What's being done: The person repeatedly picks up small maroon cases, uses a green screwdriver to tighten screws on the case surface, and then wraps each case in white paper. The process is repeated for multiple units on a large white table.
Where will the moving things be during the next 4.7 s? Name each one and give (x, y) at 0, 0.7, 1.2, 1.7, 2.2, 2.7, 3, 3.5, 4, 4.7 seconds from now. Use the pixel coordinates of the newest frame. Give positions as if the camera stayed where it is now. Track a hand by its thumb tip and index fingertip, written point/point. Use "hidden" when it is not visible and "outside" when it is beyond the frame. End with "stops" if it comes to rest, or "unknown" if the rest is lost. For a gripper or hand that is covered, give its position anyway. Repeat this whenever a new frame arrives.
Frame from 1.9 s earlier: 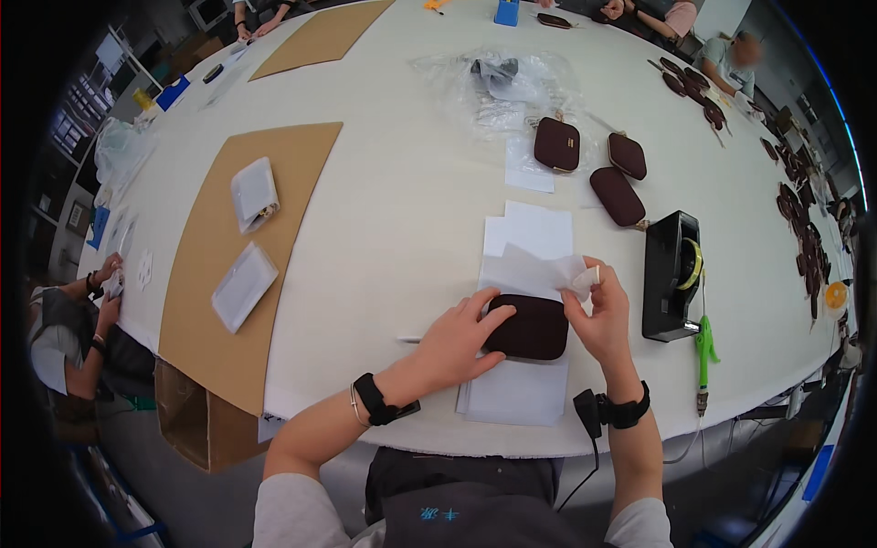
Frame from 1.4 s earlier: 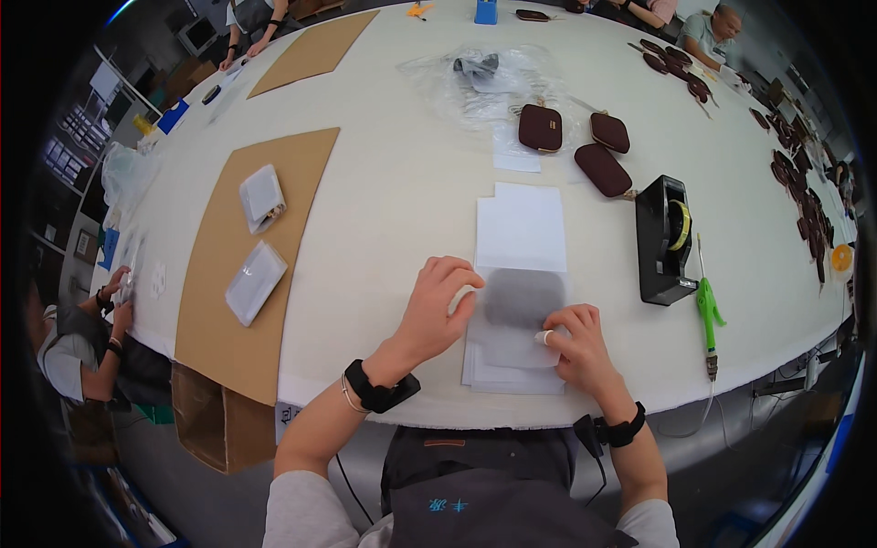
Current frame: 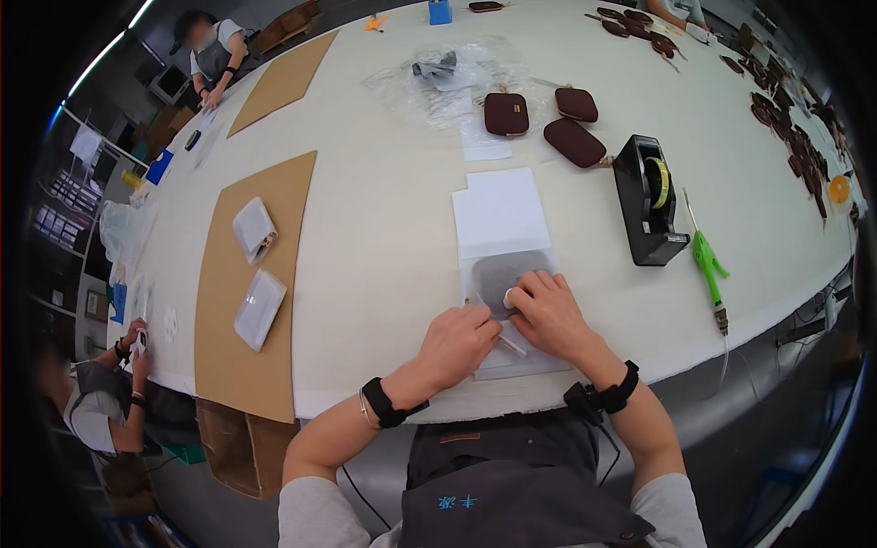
white wrapping paper sheet: (513, 299) (514, 305) (514, 302) (513, 305) (513, 290) (513, 284) (512, 281) stops
left hand: (494, 340)/(493, 333) (501, 318)/(503, 317) (501, 320)/(504, 317) (500, 319)/(503, 319) (502, 326)/(493, 312) (483, 300)/(474, 285) (515, 359)/(523, 308) (516, 362)/(516, 310) (512, 362)/(510, 310) (524, 361)/(518, 311)
right hand: (519, 315)/(516, 307) (560, 357)/(560, 346) (547, 349)/(542, 333) (555, 339)/(555, 328) (546, 294)/(550, 293) (548, 281)/(564, 278) (548, 280)/(564, 271) (685, 234)/(691, 230) (677, 235)/(692, 231) (522, 272)/(534, 255)

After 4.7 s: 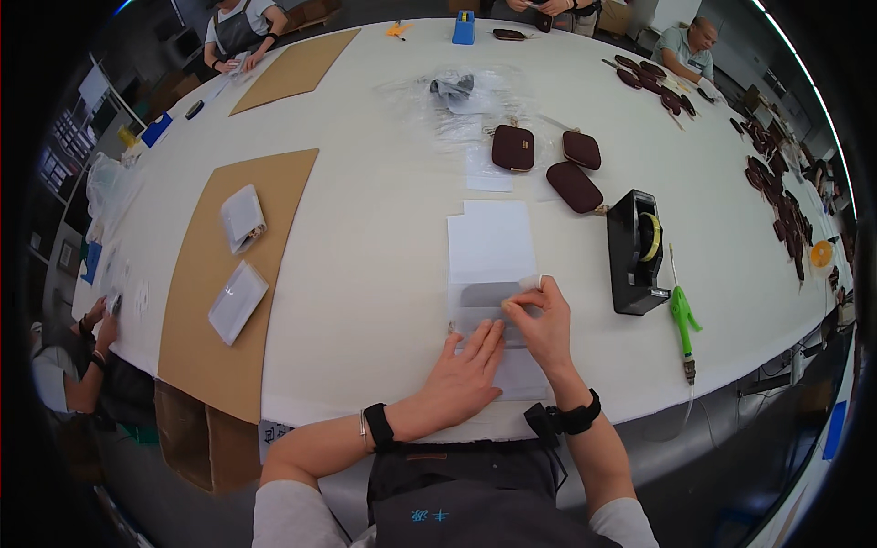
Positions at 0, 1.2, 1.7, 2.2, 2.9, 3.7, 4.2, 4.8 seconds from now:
maroon zip case: (493, 307) (446, 295) (223, 250) (220, 217) (217, 210) stops
white wrapping paper sheet: (493, 312) (452, 296) (223, 250) (220, 217) (217, 210) stops
green air blow gun: (682, 312) (682, 312) (682, 312) (682, 312) (683, 321) (719, 491) outside (589, 535)
maroon zip case: (513, 148) (513, 148) (513, 148) (513, 148) (513, 149) (624, 472) (567, 462) (566, 455)
left hand: (497, 391)/(498, 342) (447, 295)/(441, 283) (208, 256)/(212, 256) (238, 217)/(240, 225) (533, 175)/(517, 131) (628, 453)/(646, 456) (574, 439)/(578, 457) (571, 431)/(574, 447)
right hand: (507, 305)/(521, 290) (577, 302)/(579, 289) (568, 309)/(570, 297) (560, 321)/(566, 316) (677, 360)/(700, 338) (696, 492)/(698, 486) outside outside/(581, 545)

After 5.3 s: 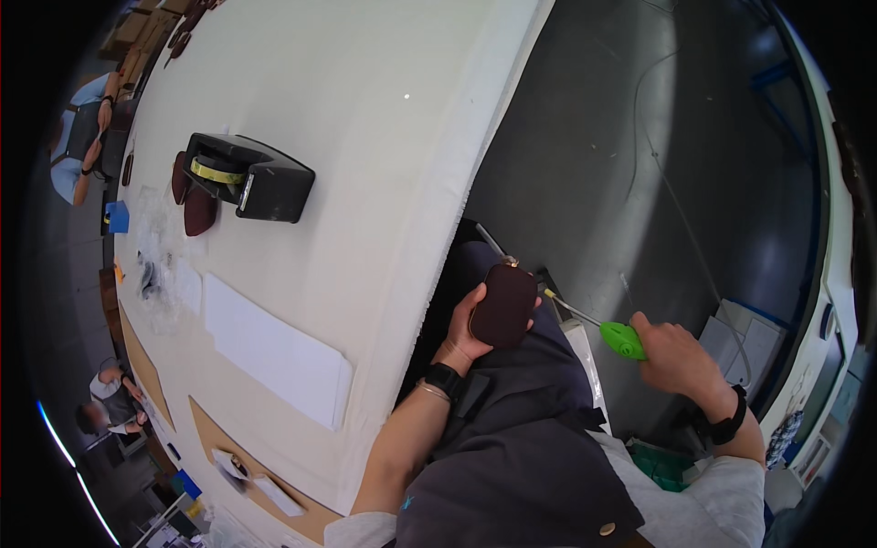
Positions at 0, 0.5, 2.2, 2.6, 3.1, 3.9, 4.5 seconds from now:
green air blow gun: (622, 340) (612, 348) (611, 333) (611, 358) (632, 246) (553, 264) (572, 308)
maroon zip case: (503, 304) (507, 309) (492, 308) (492, 301) (491, 317) (142, 360) (142, 360)
left hand: (481, 283)/(517, 268) (489, 285)/(522, 275) (467, 279)/(507, 258) (464, 272)/(503, 252) (430, 323)/(476, 285) (185, 314)/(185, 306) (209, 230)/(183, 189)
right hand: (651, 361)/(644, 336) (633, 361)/(627, 339) (635, 351)/(628, 329) (634, 369)/(628, 347) (632, 282)/(634, 233) (576, 288)/(574, 244) (582, 322)/(582, 289)

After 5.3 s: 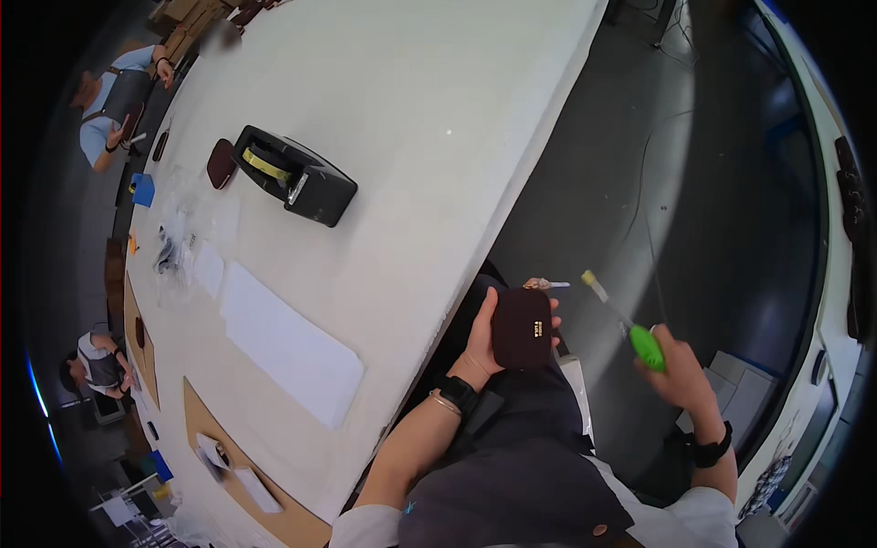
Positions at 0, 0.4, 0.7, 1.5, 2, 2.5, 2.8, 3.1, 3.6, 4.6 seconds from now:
green air blow gun: (647, 348) (608, 379) (594, 362) (600, 392) (583, 358) (589, 361) (602, 361) (585, 393) (558, 360) (603, 378)
maroon zip case: (521, 327) (502, 334) (503, 333) (500, 334) (497, 333) (498, 334) (501, 333) (495, 334) (533, 356) (490, 346)
left hand: (492, 286)/(546, 288) (473, 291)/(519, 295) (480, 292)/(517, 290) (472, 293)/(514, 291) (468, 293)/(511, 290) (469, 294)/(512, 291) (473, 295)/(515, 290) (468, 293)/(511, 291) (549, 329)/(561, 319) (477, 310)/(509, 296)
right hand: (641, 365)/(655, 348) (621, 390)/(627, 372) (607, 378)/(613, 361) (614, 408)/(617, 388) (597, 376)/(602, 357) (600, 378)/(606, 359) (610, 375)/(616, 355) (601, 407)/(604, 388) (550, 371)/(560, 350) (609, 394)/(618, 376)

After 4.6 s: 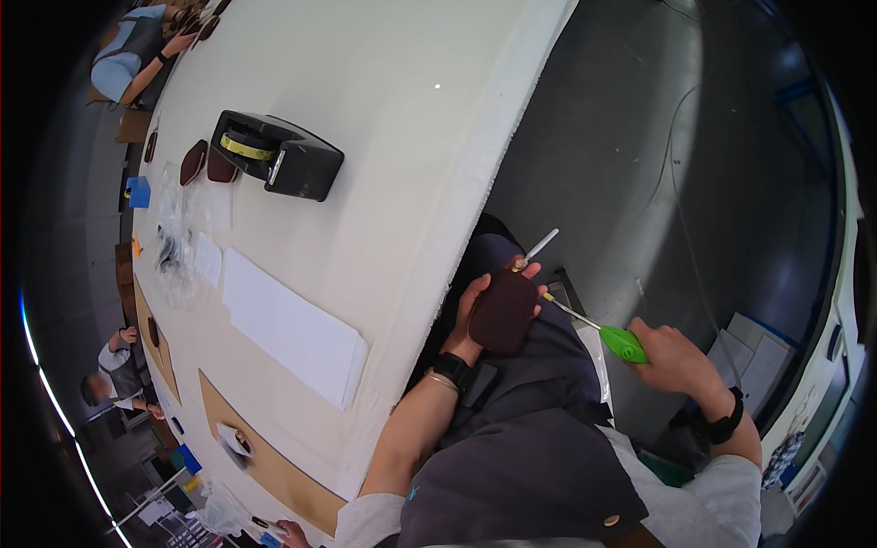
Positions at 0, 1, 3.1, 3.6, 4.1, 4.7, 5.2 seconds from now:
green air blow gun: (622, 344) (645, 199) hidden (485, 58) (483, 72) (489, 72) (544, 141)
maroon zip case: (503, 311) (509, 284) (153, 377) stops
maroon zip case: (193, 162) (193, 162) (193, 162) (193, 162) (200, 158) (146, 216) (320, 340)
left hand: (487, 275)/(520, 258) (467, 296)/(513, 243) (249, 139)/(223, 129) (252, 123)/(253, 116) (234, 124)/(214, 133) (135, 224)/(147, 189) (283, 340)/(367, 228)
right hand: (629, 361)/(637, 341) (637, 250)/(632, 227) unknown

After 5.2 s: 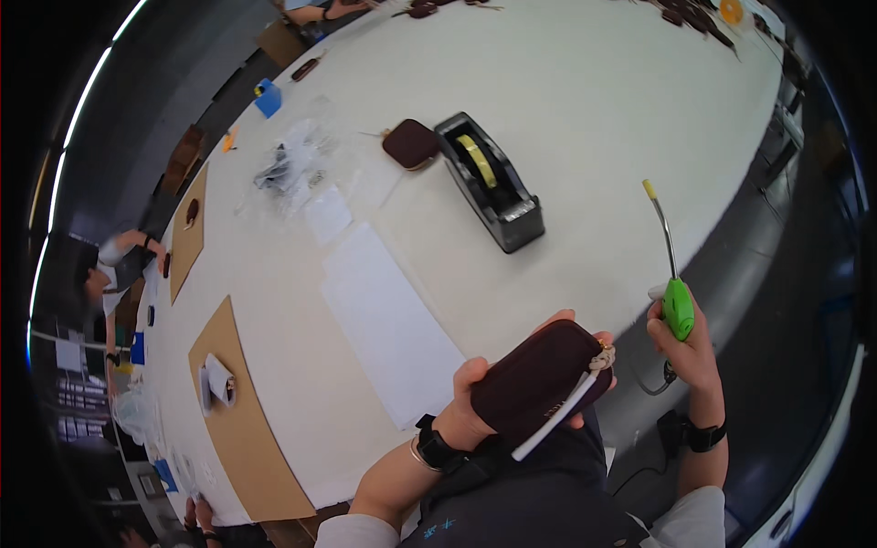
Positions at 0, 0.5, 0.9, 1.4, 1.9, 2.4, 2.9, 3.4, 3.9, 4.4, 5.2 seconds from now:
green air blow gun: (678, 308) (654, 489) (640, 474) (606, 484) (619, 485) (614, 475) (624, 469) (634, 417) (637, 419) (628, 486) (627, 479)
maroon zip case: (540, 379) (571, 411) (560, 408) (558, 410) (556, 411) (557, 413) (557, 414) (599, 429) (591, 428) (572, 404) (570, 400)
left hand: (464, 358)/(566, 309) (572, 380)/(603, 378) (561, 380)/(593, 378) (562, 374)/(593, 379) (559, 375)/(591, 380) (563, 380)/(594, 385) (571, 382)/(594, 387) (613, 412)/(609, 384) (595, 391)/(622, 404) (571, 365)/(601, 378) (566, 359)/(598, 373)
right hand: (651, 323)/(653, 296) (645, 510)/(658, 493) (642, 491)/(653, 476) (621, 500)/(626, 481) (630, 502)/(637, 484) (621, 495)/(628, 476) (627, 486)/(637, 472) (616, 427)/(626, 405) (620, 427)/(630, 408) (636, 502)/(642, 482) (636, 499)/(639, 479)

